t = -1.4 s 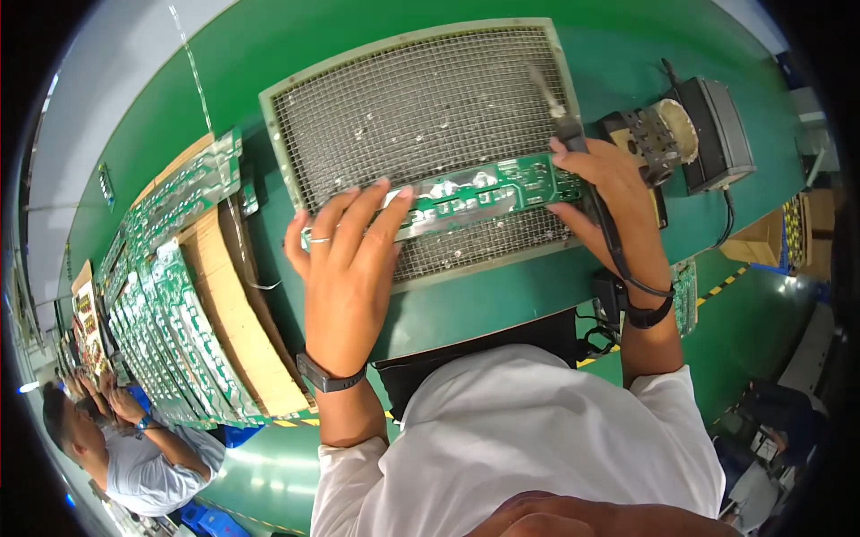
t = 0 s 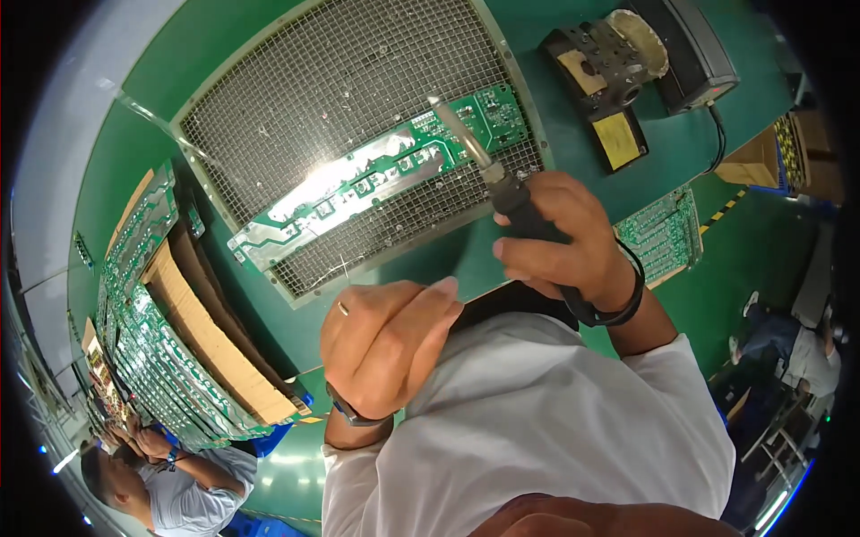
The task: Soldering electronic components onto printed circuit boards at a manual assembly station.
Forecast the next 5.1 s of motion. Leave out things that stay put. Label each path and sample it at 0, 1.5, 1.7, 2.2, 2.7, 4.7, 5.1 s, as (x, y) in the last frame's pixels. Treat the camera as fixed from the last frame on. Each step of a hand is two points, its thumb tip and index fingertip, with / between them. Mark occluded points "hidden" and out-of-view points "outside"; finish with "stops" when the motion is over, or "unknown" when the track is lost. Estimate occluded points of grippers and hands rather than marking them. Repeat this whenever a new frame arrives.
long green circuit board: (376, 170) (376, 170) (376, 170) (376, 170) (376, 170) (406, 150) (405, 154)
black-handled soldering iron: (508, 195) (532, 224) (535, 224) (654, 140) (664, 95) (598, 165) (601, 165)
thin solder wire: (269, 248) (267, 212) (268, 211) (264, 225) (275, 203) (324, 176) (301, 186)
left hand: (453, 304)/(443, 288) (394, 238)/(384, 229) (394, 239)/(383, 230) (384, 246)/(381, 242) (380, 232)/(382, 223) (425, 205)/(424, 199) (391, 216)/(389, 209)
right hand: (509, 255)/(502, 242) (571, 294)/(553, 236) (575, 294)/(556, 236) (659, 204)/(677, 166) (658, 116)/(666, 102) (635, 222)/(625, 175) (639, 224)/(628, 175)

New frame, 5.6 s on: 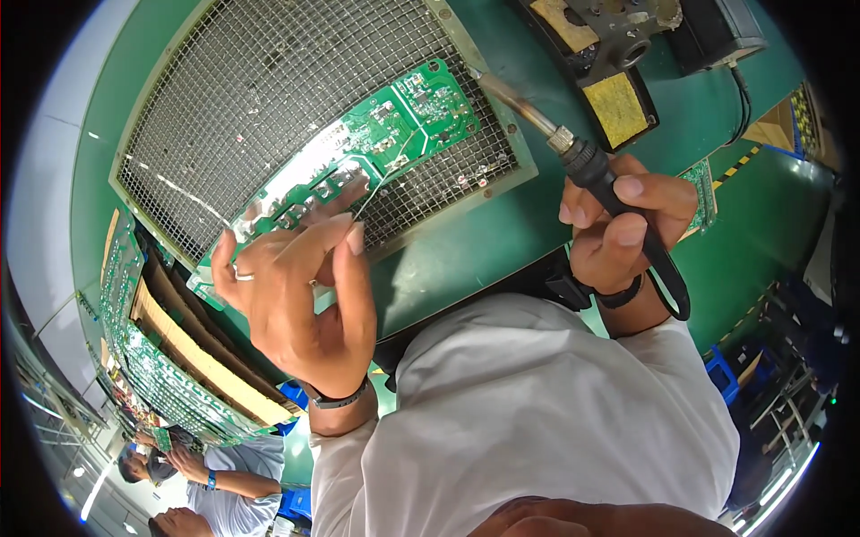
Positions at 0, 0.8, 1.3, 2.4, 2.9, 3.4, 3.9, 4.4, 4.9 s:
black-handled soldering iron: (582, 160) (587, 163) (583, 161) (549, 195) (546, 196) (527, 191) (509, 194) (666, 77) (699, 58)
thin solder wire: (231, 228) (226, 220) (212, 238) (217, 243) (212, 256) (209, 255) (210, 263) (209, 261) (208, 276)
left hand: (342, 230)/(337, 234) (345, 216)/(338, 212) (306, 228)/(305, 230) (318, 242)/(307, 247) (310, 242)/(303, 245) (321, 254)/(307, 252) (305, 254)/(293, 256) (309, 260)/(299, 262) (301, 275)/(300, 280)
right hand: (633, 251)/(624, 177) (638, 251)/(628, 182) (630, 245)/(627, 177) (600, 277)/(599, 206) (608, 276)/(599, 196) (590, 274)/(580, 192) (574, 279)/(565, 191) (698, 143)/(701, 102) (697, 83)/(717, 72)

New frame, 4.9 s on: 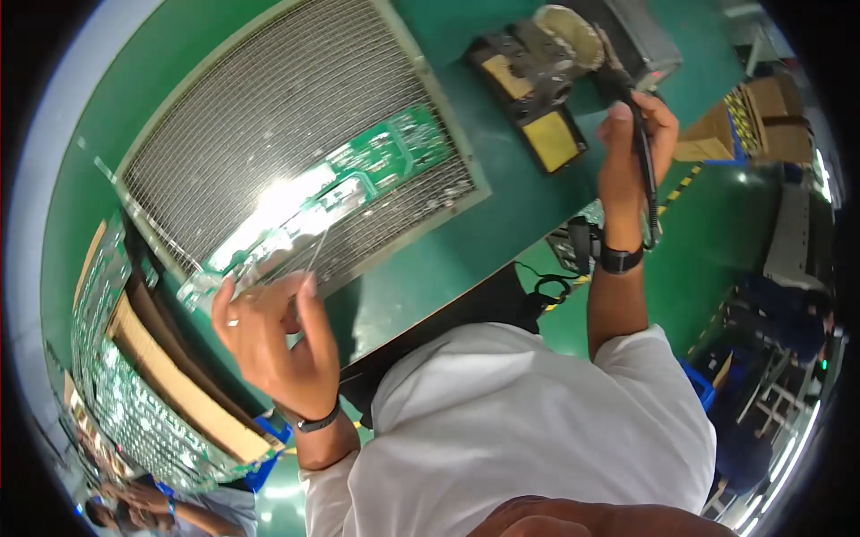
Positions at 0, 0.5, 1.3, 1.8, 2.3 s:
long green circuit board: (320, 199) (308, 209) stops
black-handled soldering iron: (617, 89) (518, 174) (452, 210) (451, 199) (452, 202)
left hand: (296, 282)/(295, 285) (293, 287)/(284, 283) (301, 278)/(294, 273) (310, 268)/(300, 262) (302, 273)/(295, 273)
right hand: (616, 109)/(633, 97) (555, 221)/(567, 176) (503, 259)/(492, 202) (506, 237)/(494, 190) (510, 241)/(499, 193)

